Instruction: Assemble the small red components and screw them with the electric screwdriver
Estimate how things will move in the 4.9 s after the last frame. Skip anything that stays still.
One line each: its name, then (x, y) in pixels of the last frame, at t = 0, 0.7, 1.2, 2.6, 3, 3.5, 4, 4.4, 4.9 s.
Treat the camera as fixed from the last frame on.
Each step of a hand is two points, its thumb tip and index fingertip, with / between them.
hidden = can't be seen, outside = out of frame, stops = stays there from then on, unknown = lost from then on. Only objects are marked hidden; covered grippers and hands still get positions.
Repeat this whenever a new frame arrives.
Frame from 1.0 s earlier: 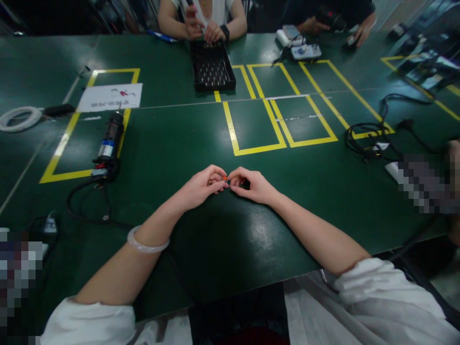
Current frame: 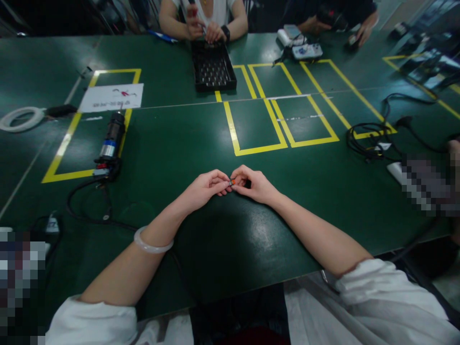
black and blue electric screwdriver: (111, 145) (111, 145) (111, 145) (129, 141) (184, 144) (225, 157) (225, 157) (225, 156) (220, 153)
small red component: (231, 183) (230, 182) (230, 183) (229, 182) (230, 181) (231, 180) (230, 181) (227, 181) (218, 180)
left hand: (232, 185)/(229, 183) (231, 188)/(227, 181) (229, 188)/(227, 182) (151, 167)/(128, 157) (194, 174)/(182, 155) (227, 189)/(220, 162) (227, 189)/(220, 162) (229, 186)/(219, 161) (219, 181)/(213, 157)

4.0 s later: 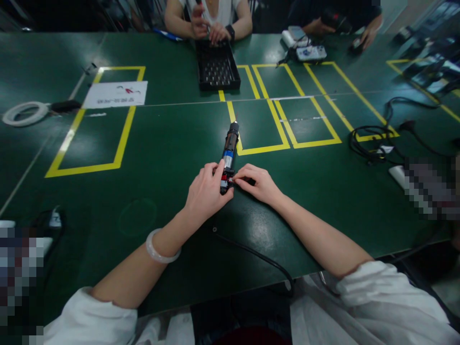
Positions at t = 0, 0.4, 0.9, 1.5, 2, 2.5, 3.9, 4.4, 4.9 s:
black and blue electric screwdriver: (229, 155) (229, 155) (224, 151) (133, 136) (98, 137) (96, 136) (93, 139) stops
small red component: (232, 180) (230, 180) (220, 179) (128, 161) (99, 160) (83, 150) (225, 178) stops
left hand: (229, 188)/(223, 161) (232, 185)/(222, 160) (221, 180)/(216, 155) (142, 157)/(125, 147) (113, 157)/(94, 147) (99, 152)/(90, 152) (224, 173)/(229, 162) (225, 172)/(228, 176) (231, 183)/(227, 178)
right hand: (236, 181)/(233, 182) (238, 182)/(233, 180) (237, 182)/(233, 180) (237, 182)/(234, 182) (236, 183)/(233, 183) (234, 184)/(232, 184) (223, 178)/(228, 178) (227, 180)/(230, 176) (230, 178)/(231, 174)

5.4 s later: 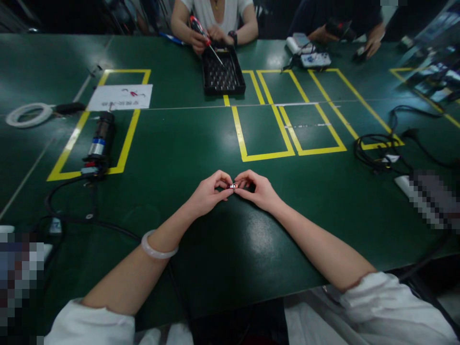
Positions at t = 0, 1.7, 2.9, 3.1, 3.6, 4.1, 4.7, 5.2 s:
black and blue electric screwdriver: (100, 144) (138, 143) (228, 164) (228, 164) (224, 161) (135, 149) (123, 148) (111, 147)
small red component: (233, 187) (232, 189) (231, 188) (231, 188) (219, 186) (137, 168) hidden hidden
left hand: (236, 191)/(231, 185) (159, 169)/(137, 155) (229, 198)/(224, 169) (235, 195)/(224, 167) (222, 186)/(214, 163) (146, 166)/(127, 153) unknown

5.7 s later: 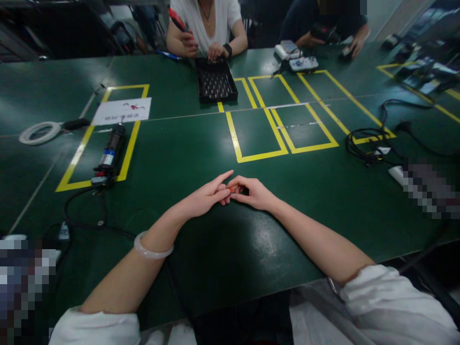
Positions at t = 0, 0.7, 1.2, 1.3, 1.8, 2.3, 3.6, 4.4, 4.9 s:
left hand: (232, 190)/(233, 172) (232, 188)/(229, 187) (233, 190)/(230, 185) (233, 190)/(229, 185) (233, 191)/(229, 183) (231, 192)/(229, 183) (232, 186)/(229, 184) (223, 186)/(221, 179) (123, 173)/(94, 166)
right hand: (230, 197)/(227, 191) (231, 193)/(231, 186) (232, 189)/(232, 184) (232, 189)/(231, 182) (233, 189)/(232, 185) (233, 188)/(232, 183) (233, 187)/(232, 181) (232, 188)/(232, 184) (232, 190)/(231, 184)

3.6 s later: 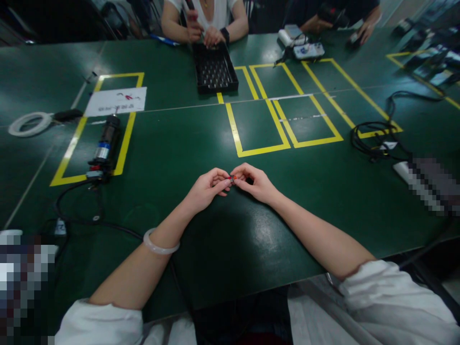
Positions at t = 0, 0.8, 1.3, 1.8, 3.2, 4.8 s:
black and blue electric screwdriver: (106, 147) (106, 147) (106, 147) (111, 144) (227, 158) hidden
left hand: (232, 182)/(230, 180) (222, 181)/(221, 174) (120, 167)/(89, 160) (138, 167)/(118, 161) (229, 191)/(224, 165) unknown
right hand: (234, 182)/(232, 177) (232, 184)/(232, 179) (232, 185)/(231, 180) (232, 183)/(232, 179) (236, 184)/(231, 186) (236, 183)/(232, 184)

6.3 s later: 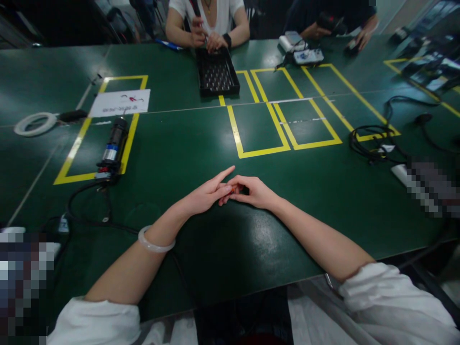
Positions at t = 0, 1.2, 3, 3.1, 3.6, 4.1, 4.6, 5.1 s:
black and blue electric screwdriver: (114, 148) (114, 148) (114, 148) (114, 148) (114, 148) (152, 144) (165, 143) (226, 159)
left hand: (233, 187)/(234, 168) (234, 187)/(230, 183) (231, 193)/(228, 184) (221, 182)/(219, 176) unknown
right hand: (230, 197)/(227, 191) (233, 188)/(233, 185) (234, 191)/(232, 188) (234, 190)/(233, 186) (234, 188)/(231, 183) stops

